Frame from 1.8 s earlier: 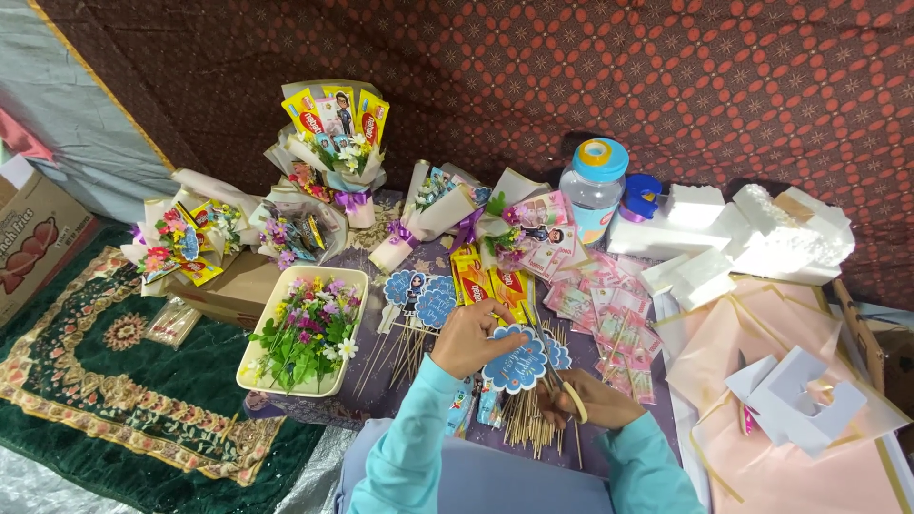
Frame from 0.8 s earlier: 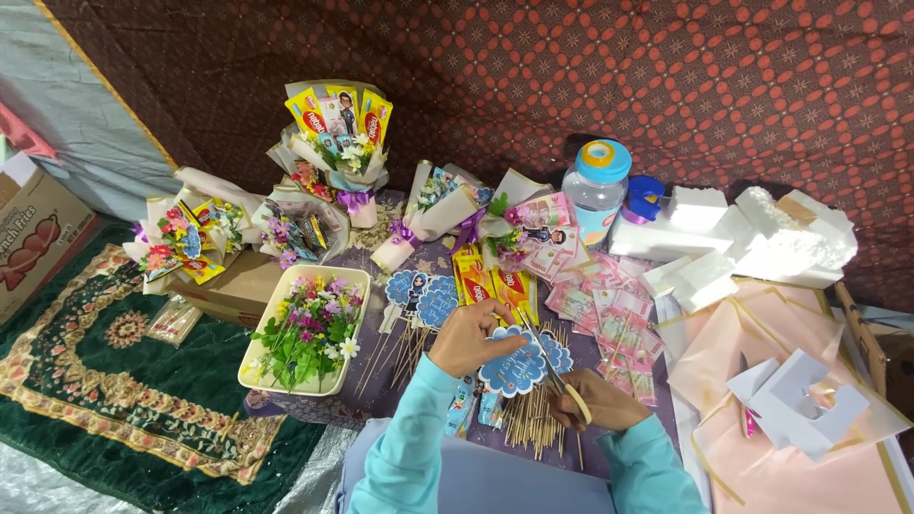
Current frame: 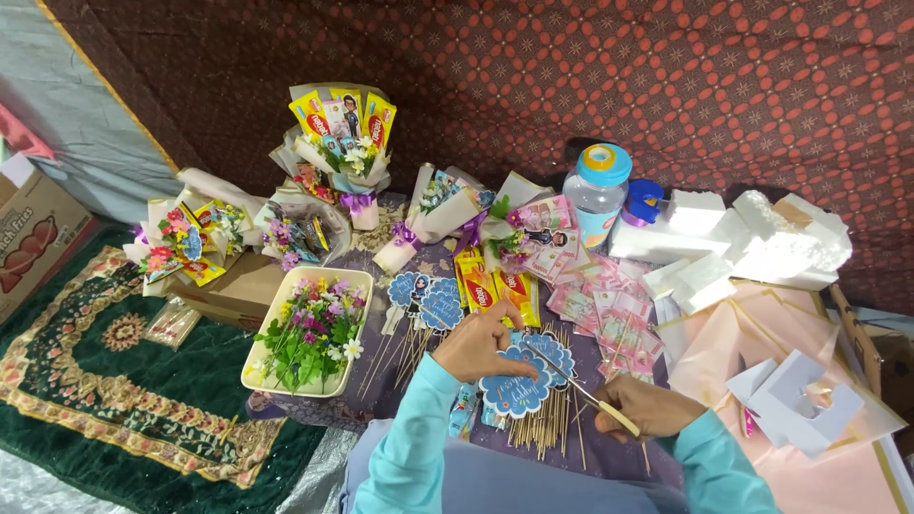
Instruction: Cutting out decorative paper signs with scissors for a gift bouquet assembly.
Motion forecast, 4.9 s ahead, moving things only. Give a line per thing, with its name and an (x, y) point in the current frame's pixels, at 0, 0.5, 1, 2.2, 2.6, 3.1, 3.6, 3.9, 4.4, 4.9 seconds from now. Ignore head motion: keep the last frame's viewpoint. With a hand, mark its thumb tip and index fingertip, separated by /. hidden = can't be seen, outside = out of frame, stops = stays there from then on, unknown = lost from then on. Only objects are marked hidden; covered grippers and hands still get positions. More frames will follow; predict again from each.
blue scalloped paper sign: (516, 381) (520, 388) (535, 390) (544, 358) (575, 350) (551, 351) (524, 334) (517, 330) (516, 332) (508, 333)
cream-handled scissors: (588, 397) (604, 395) (637, 350) (593, 353) (631, 348) (612, 348) (557, 377) (554, 376) (555, 377) (551, 383)
left hand: (534, 377)/(518, 329) (539, 386)/(522, 331) (553, 395)/(531, 335) (531, 322)/(543, 331) (516, 350)/(520, 361) (560, 347)/(549, 342) (534, 321)/(518, 314) (529, 321)/(523, 319) (529, 323)/(523, 321) (522, 331)/(505, 317)
right hand: (588, 422)/(621, 436) (609, 428)/(632, 429) (603, 376)/(598, 365) (560, 355)/(576, 355) (590, 346)/(612, 352) (567, 349)/(584, 353) (550, 391)/(535, 395) (548, 396)/(539, 402) (549, 397)/(548, 409) (550, 408)/(559, 422)

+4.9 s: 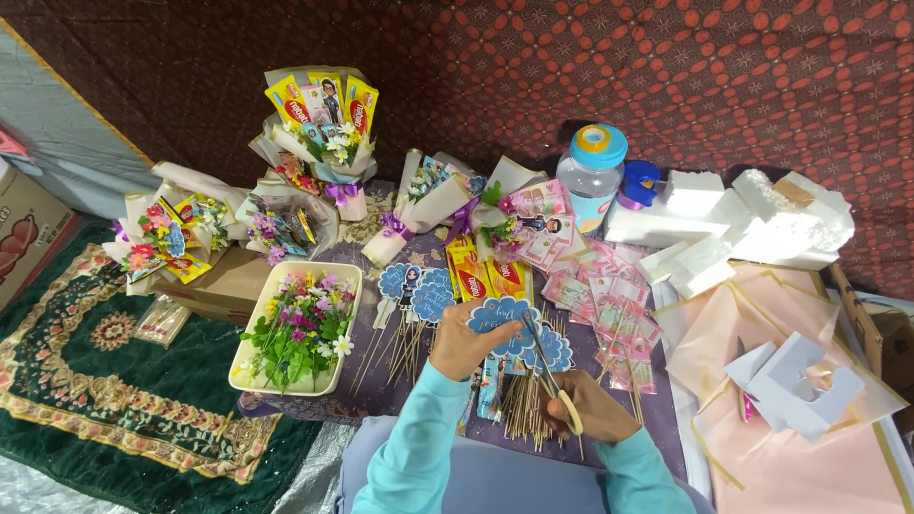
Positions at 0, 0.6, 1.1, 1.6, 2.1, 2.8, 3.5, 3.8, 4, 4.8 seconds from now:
blue scalloped paper sign: (504, 327) (501, 329) (520, 339) (523, 344) (541, 344) (545, 345) (538, 342) (529, 343) (523, 348) (497, 361)
cream-handled scissors: (550, 378) (548, 381) (565, 381) (569, 383) (570, 382) (566, 383) (579, 363) (573, 374) (569, 390) (553, 410)
left hand: (518, 325)/(501, 310) (518, 330)/(506, 308) (537, 336)/(504, 305) (541, 337)/(525, 335) (560, 335)/(535, 339) (560, 333)/(537, 343) (555, 334)/(536, 330) (546, 335)/(547, 336) (543, 349)/(540, 342) (510, 377)/(508, 319)
right hand: (549, 406)/(559, 417) (548, 415)/(562, 421) (570, 416)/(554, 413) (577, 416)/(558, 415) (565, 403)/(554, 404) (536, 381)/(547, 390) (569, 392)/(559, 390) (572, 405)/(552, 398) (574, 419)/(543, 414) (567, 438)/(570, 451)

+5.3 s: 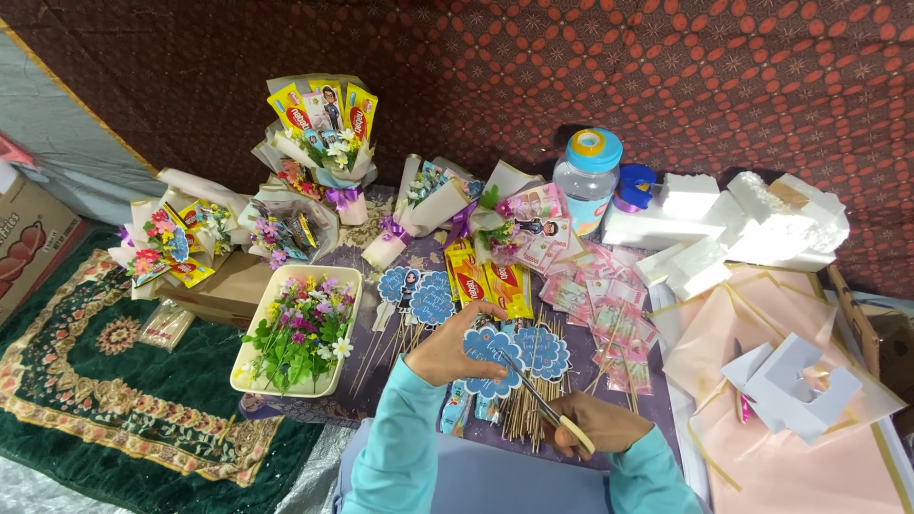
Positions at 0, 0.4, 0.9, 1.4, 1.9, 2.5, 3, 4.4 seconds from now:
blue scalloped paper sign: (491, 361) (519, 353) (528, 358) (540, 355) (533, 350) (518, 345) (520, 348) (511, 353)
cream-handled scissors: (546, 407) (561, 391) (569, 391) (564, 388) (569, 383) (588, 363) (565, 380) (563, 384)
left hand: (505, 376)/(506, 322) (535, 344)/(511, 339) (545, 342)/(520, 344) (551, 334)/(522, 346) (547, 334)/(523, 338) (537, 336)/(515, 329) (539, 340)/(513, 333) (530, 349)/(513, 330)
right hand: (555, 436)/(564, 446) (561, 415)/(534, 412) (574, 412)/(547, 417) (538, 391)/(549, 405) (565, 400)/(571, 404) (581, 391)/(572, 394) (563, 404)/(551, 405) (567, 411)/(569, 419)

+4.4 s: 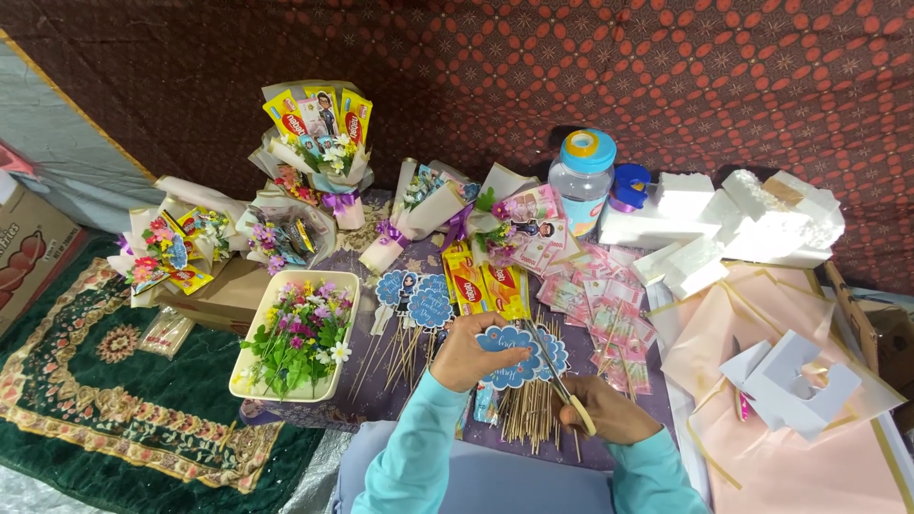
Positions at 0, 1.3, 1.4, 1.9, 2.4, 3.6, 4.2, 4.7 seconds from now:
blue scalloped paper sign: (507, 356) (537, 353) (537, 346) (551, 336) (545, 346) (510, 328) (511, 329) (502, 329)
cream-handled scissors: (560, 385) (618, 341) (622, 342) (640, 353) (636, 355) (550, 378) stops
left hand: (526, 351)/(510, 333) (548, 353)/(537, 338) (537, 330)/(511, 344) (495, 297)/(528, 321) (542, 346)/(546, 341) (525, 326)/(520, 317) (526, 327)/(522, 319) (517, 335)/(472, 307)
right hand: (563, 412)/(567, 421) (564, 355)/(577, 345) (565, 351)/(580, 348) (580, 349)/(599, 351) (578, 347)/(600, 349) (542, 396)/(531, 398) (540, 395)/(538, 404) (539, 402)/(549, 412)

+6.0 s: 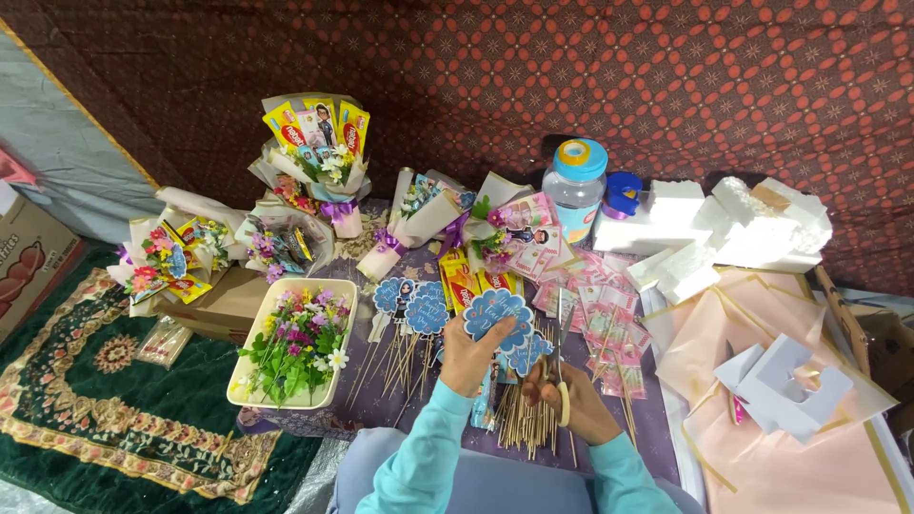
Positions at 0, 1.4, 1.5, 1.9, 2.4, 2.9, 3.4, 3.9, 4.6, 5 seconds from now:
blue scalloped paper sign: (497, 318) (508, 324) (508, 324) (506, 323) (505, 317) (504, 314) (503, 315) (510, 322) (516, 328) (514, 331)
cream-handled scissors: (558, 370) (541, 380) (541, 379) (542, 378) (546, 377) (544, 379) (544, 382) (549, 385) (552, 379) (555, 387)
left hand: (512, 317)/(513, 310) (517, 321)/(511, 313) (517, 320)/(511, 312) (516, 320)/(511, 312) (521, 327)/(521, 323) (517, 333)/(506, 327) (514, 337)/(505, 328) (525, 342)/(520, 332) (538, 337)/(532, 330) (531, 342)/(525, 334)
right hand: (542, 390)/(530, 382) (531, 397)/(520, 397) (530, 397)/(521, 397) (530, 397)/(526, 402) (537, 397)/(545, 409) (537, 406)/(551, 416) (538, 411)/(554, 419) (549, 415)/(543, 415) (540, 404)/(534, 397) (553, 414)/(542, 410)

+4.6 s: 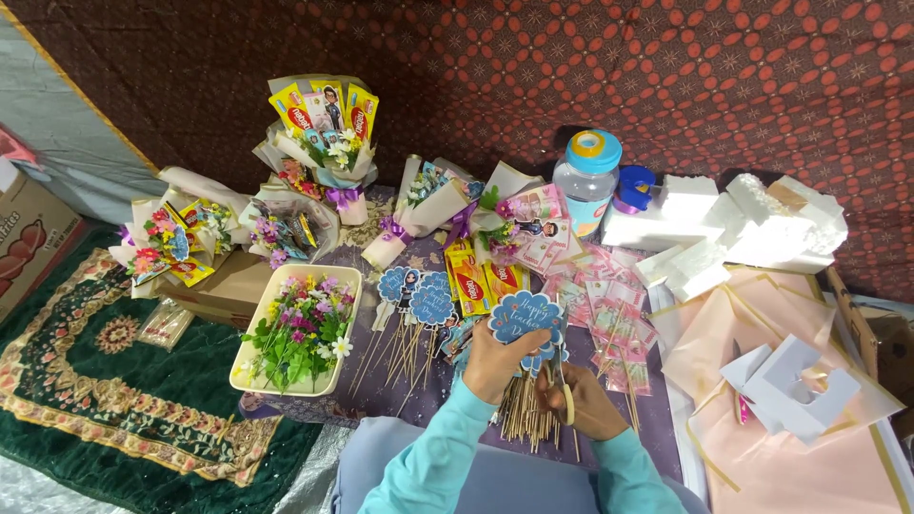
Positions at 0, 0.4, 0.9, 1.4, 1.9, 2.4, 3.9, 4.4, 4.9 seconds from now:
blue scalloped paper sign: (526, 321) (523, 325) (535, 328) (546, 337) (543, 337) (540, 335) (535, 329) (526, 321) (533, 328)
cream-handled scissors: (560, 374) (563, 382) (562, 374) (561, 379) (565, 379) (565, 376) (574, 370) (597, 353) (569, 371)
left hand: (548, 331)/(541, 324) (541, 336)/(534, 328) (560, 334)/(553, 321) (569, 340)/(565, 328) (568, 340)/(564, 330) (564, 336)/(559, 325) (559, 335)/(552, 328) (548, 328)/(543, 312) (556, 337)/(555, 325)
right hand: (548, 399)/(540, 392) (561, 409)/(549, 405) (535, 383)/(539, 387) (537, 379)/(558, 397) (549, 385)/(530, 368) (546, 383)/(538, 381) (562, 390)/(564, 392) (582, 375)/(566, 379) (562, 390)/(549, 390)

